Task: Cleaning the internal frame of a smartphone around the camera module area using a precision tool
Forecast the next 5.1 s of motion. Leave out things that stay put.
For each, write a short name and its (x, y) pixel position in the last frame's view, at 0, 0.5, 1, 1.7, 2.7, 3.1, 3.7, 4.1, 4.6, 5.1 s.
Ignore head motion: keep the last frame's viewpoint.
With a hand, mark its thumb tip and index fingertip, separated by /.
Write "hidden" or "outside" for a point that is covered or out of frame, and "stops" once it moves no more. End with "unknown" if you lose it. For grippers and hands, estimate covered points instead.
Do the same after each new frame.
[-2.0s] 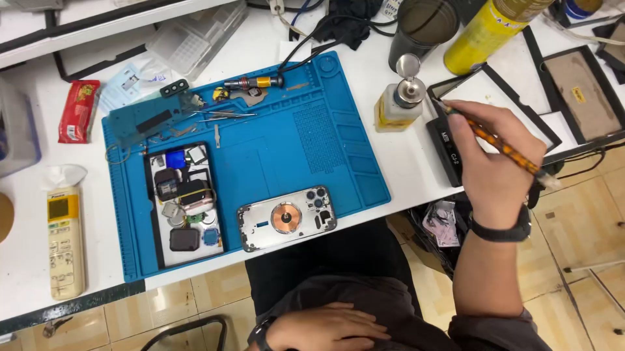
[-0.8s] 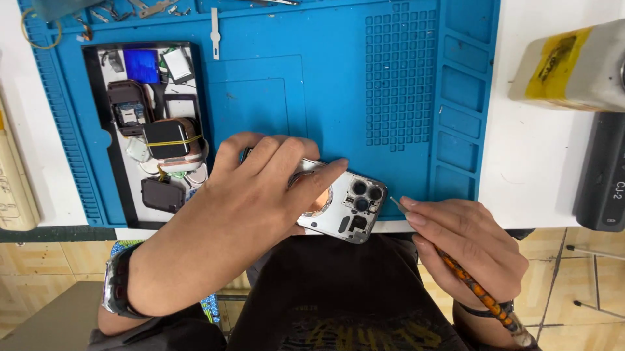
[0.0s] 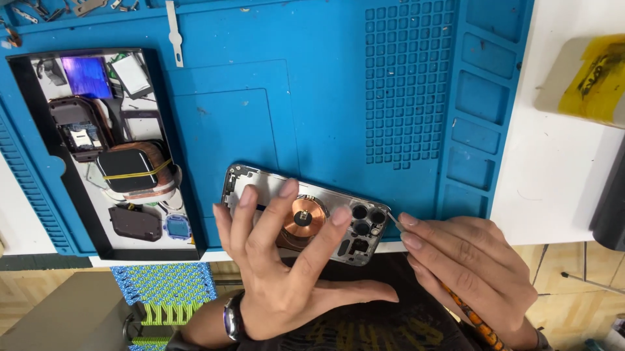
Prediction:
precision knife with orange patterned handle: (449, 291) (450, 289) (444, 284) (442, 274) (441, 272) (445, 275) (438, 269) (439, 266) (443, 268) (451, 270)
left hand: (396, 293)/(346, 215) (390, 270)/(310, 182) (393, 251)/(295, 176) (387, 246)/(300, 170) (385, 241)/(301, 167) (381, 247)/(308, 170) (381, 244)/(310, 167) (380, 239)/(311, 167) (380, 240)/(310, 165) (379, 246)/(308, 165)
right hand: (402, 252)/(409, 236) (404, 248)/(405, 232) (400, 248)/(402, 230) (398, 245)/(402, 224) stops

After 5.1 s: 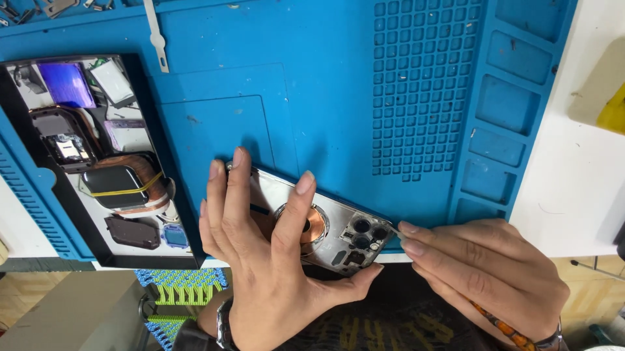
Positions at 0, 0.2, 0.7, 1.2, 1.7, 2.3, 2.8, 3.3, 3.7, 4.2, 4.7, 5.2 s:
smartphone with exposed copper coil: (311, 223) (310, 222) (308, 224) (305, 221) (289, 211) (285, 210) (286, 212) (285, 211) (283, 212) (283, 213) (287, 217) (304, 237)
precision knife with orange patterned handle: (466, 297) (461, 296) (456, 297) (441, 300) (434, 297) (432, 298) (434, 297) (431, 295) (427, 295) (430, 296) (468, 304) outside
left hand: (386, 262)/(308, 179) (386, 259)/(309, 178) (386, 259)/(313, 183) (378, 263)/(323, 181) (374, 261)/(321, 182) (371, 264)/(319, 179) (373, 264)/(318, 179) (372, 265)/(319, 178) (371, 265)/(321, 177) (371, 264)/(321, 178) (378, 269)/(320, 179) outside/(385, 330)
right hand: (408, 262)/(408, 242) (405, 261)/(402, 242) (399, 256)/(401, 240) (395, 256)/(392, 243) (393, 258)/(386, 239) (389, 258)/(385, 239) (387, 252)/(386, 239) (387, 256)/(386, 235) (383, 251)/(382, 238) (383, 248)/(379, 234) (415, 290)/(419, 252) outside/(389, 347)

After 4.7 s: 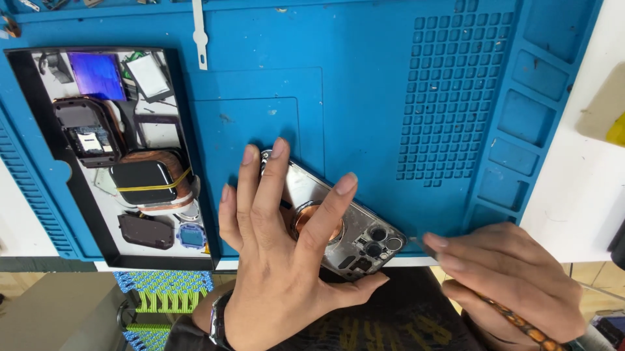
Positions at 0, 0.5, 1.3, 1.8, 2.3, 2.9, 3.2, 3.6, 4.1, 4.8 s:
smartphone with exposed copper coil: (315, 217) (334, 237) (341, 239) (343, 219) (329, 182) (320, 168) (324, 166) (329, 162) (338, 167) (342, 165)
precision knife with orange patterned handle: (488, 303) outside (500, 335) (489, 331) (463, 304) (450, 293) (455, 288) (448, 286) (435, 294) (438, 288)
left hand: (396, 271)/(350, 181) (389, 349)/(413, 329) (401, 291)/(326, 228) (386, 278)/(345, 212) (371, 287)/(284, 192) (363, 251)/(274, 177) (363, 246)/(277, 173) (363, 239)/(276, 162) (372, 243)/(293, 152) (373, 242)/(303, 152)
right hand: (434, 291)/(440, 255) outside/(415, 345) (437, 294)/(439, 276) (429, 288)/(431, 272) (414, 275)/(415, 258) (407, 261)/(406, 254) (410, 257)/(407, 244) (409, 267)/(404, 250) (401, 279)/(401, 262) (401, 279)/(396, 256)

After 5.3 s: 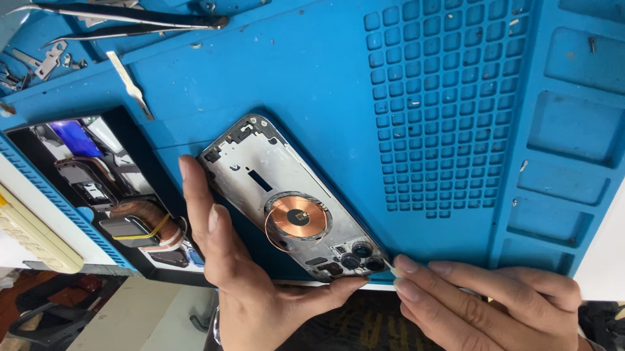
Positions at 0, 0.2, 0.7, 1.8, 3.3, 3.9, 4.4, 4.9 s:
smartphone with exposed copper coil: (290, 201) (288, 201) (289, 200) (286, 200) (274, 192) stops
precision knife with orange patterned handle: (457, 331) (457, 331) (461, 331) (471, 333) (448, 324) (452, 327) stops
left hand: (359, 275)/(211, 212) (360, 273)/(211, 213) (358, 273)/(219, 209) (350, 276)/(211, 221) (332, 270)/(145, 243) (329, 271)/(149, 241) (329, 272)/(153, 240) (331, 274)/(158, 242)
right hand: (412, 310)/(403, 281) (415, 306)/(402, 279) (416, 309)/(404, 281) (424, 315)/(417, 288) (398, 297)/(382, 272) (395, 300)/(387, 273) stops

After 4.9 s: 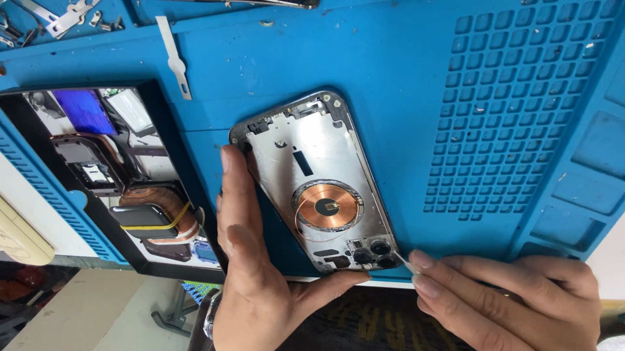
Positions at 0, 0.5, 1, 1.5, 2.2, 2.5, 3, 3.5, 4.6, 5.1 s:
smartphone with exposed copper coil: (318, 188) (316, 194) (312, 222) (309, 239) (316, 233) (319, 217) (321, 222) (322, 215) (327, 218) (329, 221)
precision knife with orange patterned handle: (482, 326) (474, 334) outside outside outside outside outside outside outside outside
left hand: (360, 271)/(230, 235) (362, 273)/(229, 235) (362, 282)/(209, 227) (366, 300)/(209, 201) (369, 295)/(210, 213) (368, 291)/(216, 206) (368, 291)/(216, 207) (372, 290)/(219, 197) (372, 288)/(229, 204) (370, 289)/(232, 212)
right hand: (423, 296)/(419, 274) (417, 292)/(412, 274) (425, 315)/(416, 294) (428, 326)/(414, 308) (426, 327)/(417, 303) (424, 314)/(419, 291) (428, 318)/(420, 295) (425, 319)/(418, 289) (425, 317)/(422, 289) (427, 312)/(416, 281)

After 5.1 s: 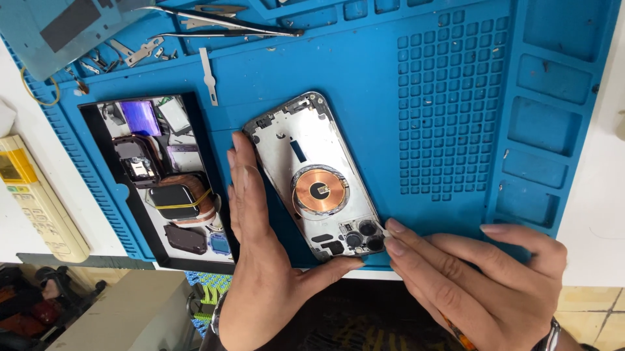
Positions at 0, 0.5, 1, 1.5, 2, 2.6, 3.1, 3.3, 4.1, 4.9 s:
smartphone with exposed copper coil: (314, 179) (312, 181) (311, 179) (311, 184) (309, 250) outside outside outside (335, 241) (359, 206)
precision knife with orange patterned handle: (441, 312) (440, 312) (446, 310) (440, 316) outside outside hidden hidden outside outside
left hand: (358, 256)/(243, 168) (358, 256)/(246, 172) (357, 257)/(247, 170) (357, 263)/(253, 170) (368, 302)/(268, 214) outside outside outside (369, 302)/(291, 283) (375, 286)/(294, 270)
right hand: (402, 267)/(393, 242) (399, 260)/(391, 238) (404, 262)/(393, 243) (400, 259)/(388, 242) (471, 344)/(479, 321) outside unknown

